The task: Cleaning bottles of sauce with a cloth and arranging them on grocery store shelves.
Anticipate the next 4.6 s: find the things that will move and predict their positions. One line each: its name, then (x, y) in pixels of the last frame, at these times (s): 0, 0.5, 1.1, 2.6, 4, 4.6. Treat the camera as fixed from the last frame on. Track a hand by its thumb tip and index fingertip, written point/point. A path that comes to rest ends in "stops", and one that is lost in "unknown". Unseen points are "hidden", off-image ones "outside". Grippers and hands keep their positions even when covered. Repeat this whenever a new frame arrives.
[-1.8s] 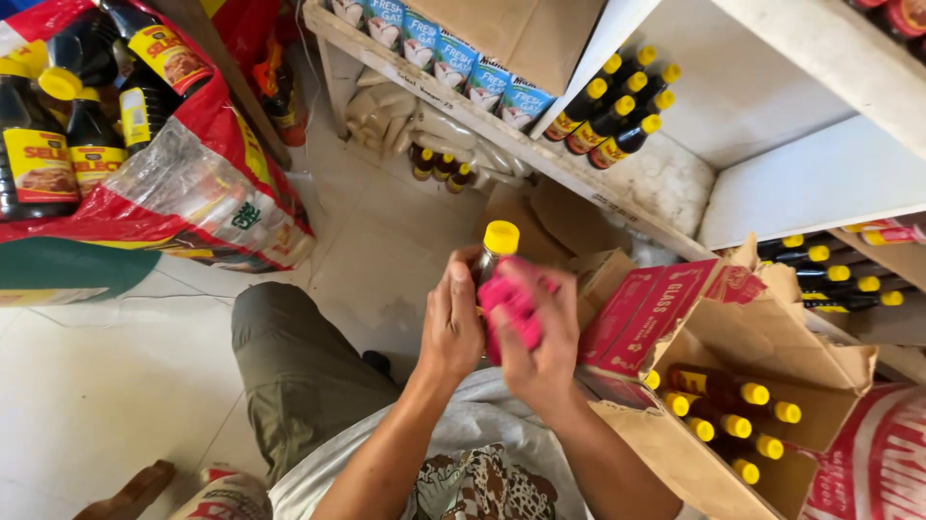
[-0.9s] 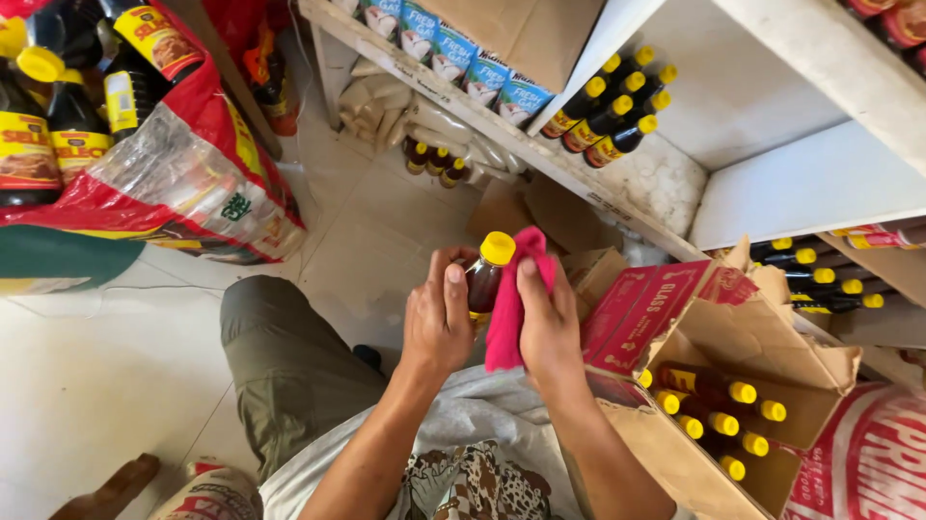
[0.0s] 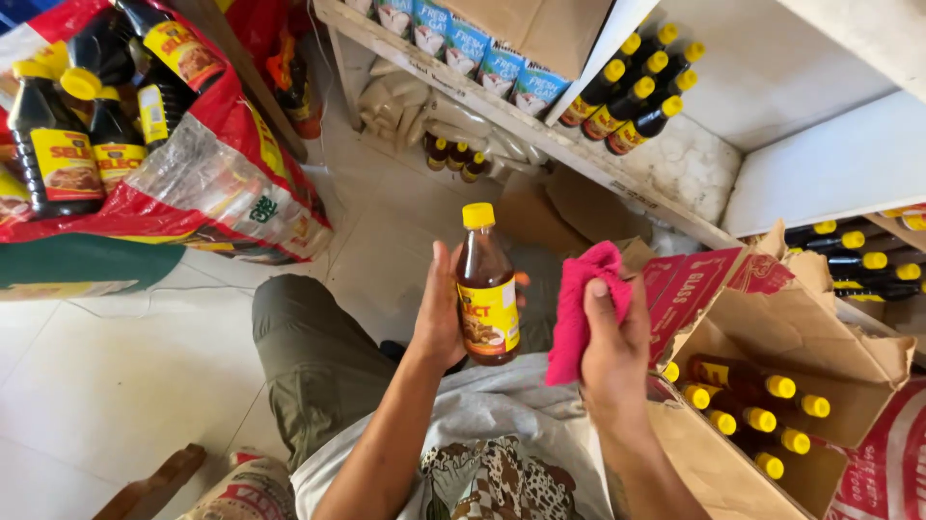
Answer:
amber sauce bottle with yellow cap: (486, 292) (507, 284) (529, 268) (527, 284) (511, 305) (512, 334)
pink cloth: (584, 306) (598, 272) (516, 308) (661, 241) (567, 271) (554, 256)
left hand: (436, 246)/(495, 246) (523, 316)/(508, 250) (533, 317)/(512, 245) (541, 319)/(499, 249) (511, 315)/(536, 285) (515, 342)/(540, 291)
right hand: (594, 282)/(586, 272) (598, 283)/(610, 243) (536, 311)/(514, 288) (666, 247)/(677, 220) (539, 282)/(554, 253) (531, 264)/(546, 233)

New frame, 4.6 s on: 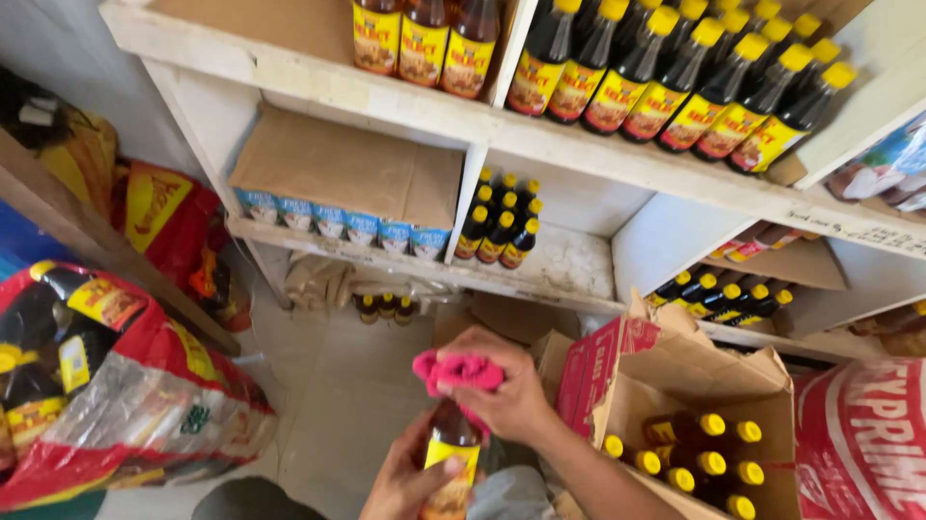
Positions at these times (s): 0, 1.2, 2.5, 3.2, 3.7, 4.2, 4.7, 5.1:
amber sauce bottle with yellow cap: (451, 459) (426, 399) (430, 410) (437, 404) (431, 404) (413, 392) (405, 398) (415, 399)
pink cloth: (457, 376) (444, 401) (462, 375) (464, 364) (469, 366) (448, 425) (449, 410) (451, 385)
left hand: (453, 465)/(467, 410) (411, 396)/(414, 365) (413, 405)/(422, 369) (403, 400)/(422, 371) (409, 407)/(408, 373) (398, 400)/(404, 379) (385, 402)/(396, 375) (398, 402)/(403, 371)
right hand: (443, 389)/(443, 360) (441, 408)/(444, 353) (455, 370)/(455, 334) (462, 359)/(455, 333) (464, 360)/(462, 328) (435, 442)/(443, 409) (445, 421)/(445, 397) (441, 384)/(439, 363)

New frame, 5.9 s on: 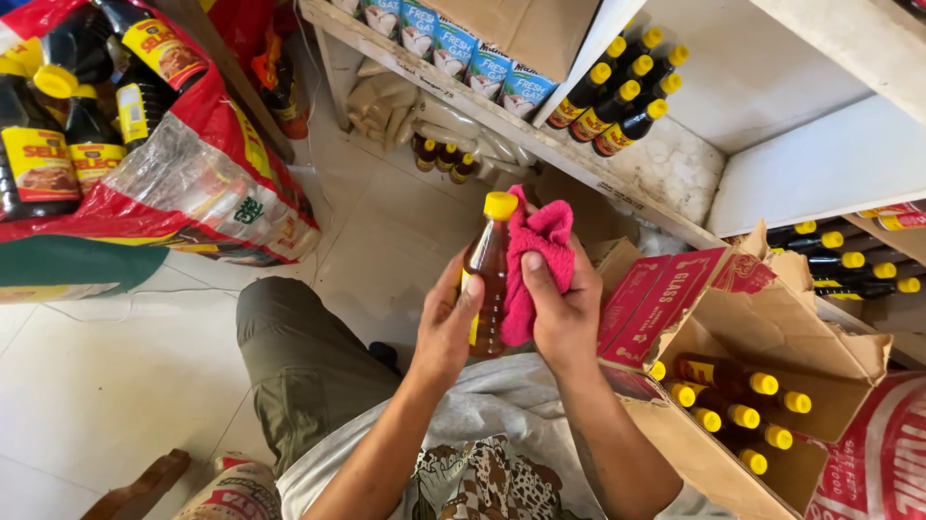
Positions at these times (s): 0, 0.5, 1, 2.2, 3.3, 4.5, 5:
amber sauce bottle with yellow cap: (486, 277) (484, 270) (468, 267) (478, 249) (471, 269) outside outside
pink cloth: (537, 260) (527, 300) (510, 332) (505, 295) (528, 300) outside outside
left hand: (479, 277)/(488, 242) (454, 264)/(469, 230) (427, 254)/(445, 229) (449, 258)/(467, 228) (446, 271)/(481, 245) outside outside
right hand: (529, 257)/(530, 219) (525, 294)/(517, 276) (512, 327)/(510, 308) (495, 307)/(513, 254) (525, 288)/(517, 261) outside outside

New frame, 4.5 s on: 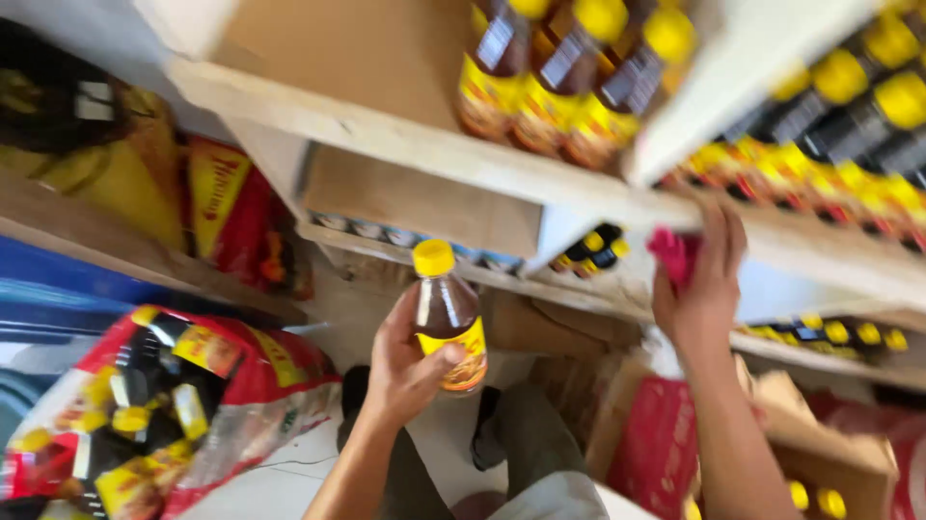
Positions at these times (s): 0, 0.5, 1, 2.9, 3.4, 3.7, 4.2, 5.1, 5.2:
amber sauce bottle with yellow cap: (450, 321) (381, 39) (391, 19) hidden hidden hidden hidden hidden hidden
pink cloth: (671, 254) (658, 264) (560, 514) outside outside outside (916, 471) (683, 403) (674, 383)
amber sauce bottle with yellow cap: hidden hidden hidden hidden hidden hidden (849, 458) (605, 310) (612, 321)
left hand: (461, 350)/(446, 287) (405, 85)/(375, 10) (404, 54)/outside (336, 146)/(325, 151) (450, 191)/(436, 131) (416, 455)/(423, 403) (471, 477)/(465, 446) (557, 300)/(608, 303) (569, 321)/(622, 329)
right hand: (664, 266)/(712, 207) (650, 283)/(709, 214) (541, 507)/(544, 512) outside outside (748, 502)/(745, 474) (892, 477)/(892, 457) (673, 444)/(667, 389) (675, 415)/(669, 355)

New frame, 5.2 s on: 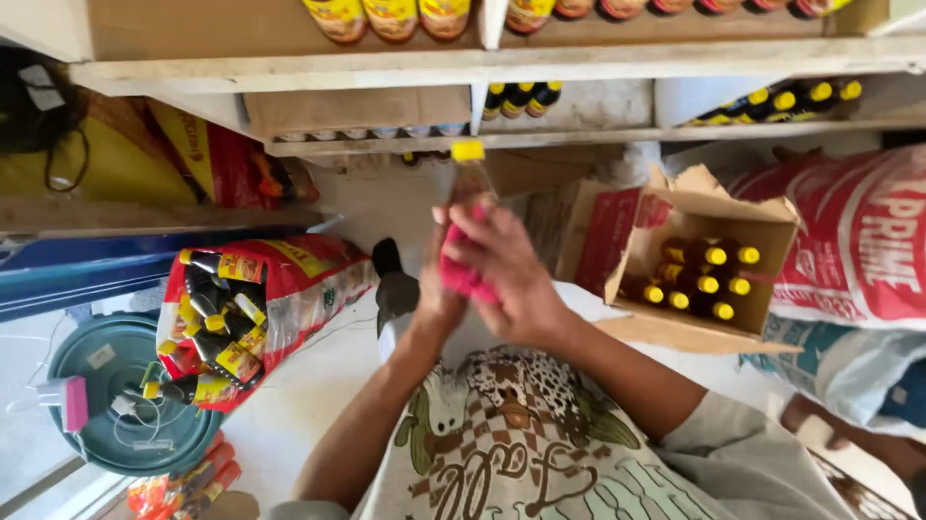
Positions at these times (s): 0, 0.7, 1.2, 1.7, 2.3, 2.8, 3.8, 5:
pink cloth: (463, 263) (488, 226) (478, 247) (548, 162) (497, 206) (504, 205) (491, 192) (460, 257)
amber sauce bottle with yellow cap: (469, 205) (486, 251) (461, 243) (484, 274) (473, 285) (475, 273) (475, 268) (433, 243)
left hand: (432, 214)/(480, 208) (455, 238)/(477, 226) (444, 242)/(447, 214) (465, 272)/(474, 242) (481, 278)/(460, 252) (499, 282)/(460, 245) (468, 267)/(456, 232) (393, 243)/(442, 235)
right hand: (470, 281)/(452, 248) (480, 217)/(471, 187) (473, 259)/(486, 199) (555, 159)/(569, 107) (479, 207)/(485, 188) (484, 201)/(492, 179) (474, 201)/(506, 153) (453, 263)/(453, 214)

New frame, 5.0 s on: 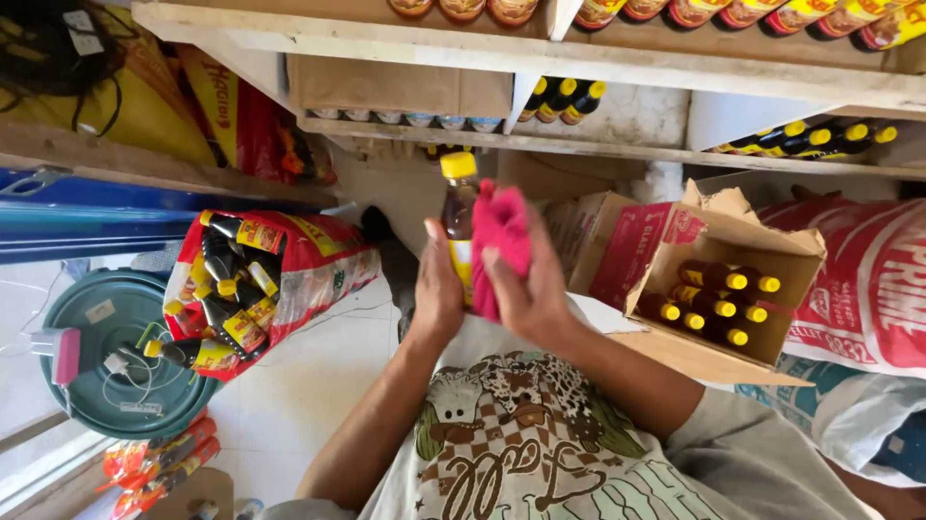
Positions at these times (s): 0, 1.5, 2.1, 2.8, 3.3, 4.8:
pink cloth: (499, 246) (468, 264) (460, 262) (459, 268) (457, 244) (455, 268)
amber sauce bottle with yellow cap: (463, 231) (434, 231) (428, 220) (434, 212) (446, 222) (435, 204)
left hand: (426, 226)/(472, 225) (419, 228)/(447, 201) (399, 225)/(435, 202) (402, 216)/(435, 191) (423, 226)/(451, 202) (393, 215)/(432, 195)
right hand: (492, 250)/(497, 201) (466, 276)/(468, 213) (455, 276)/(450, 223) (458, 283)/(440, 247) (464, 263)/(446, 219) (454, 294)/(442, 257)

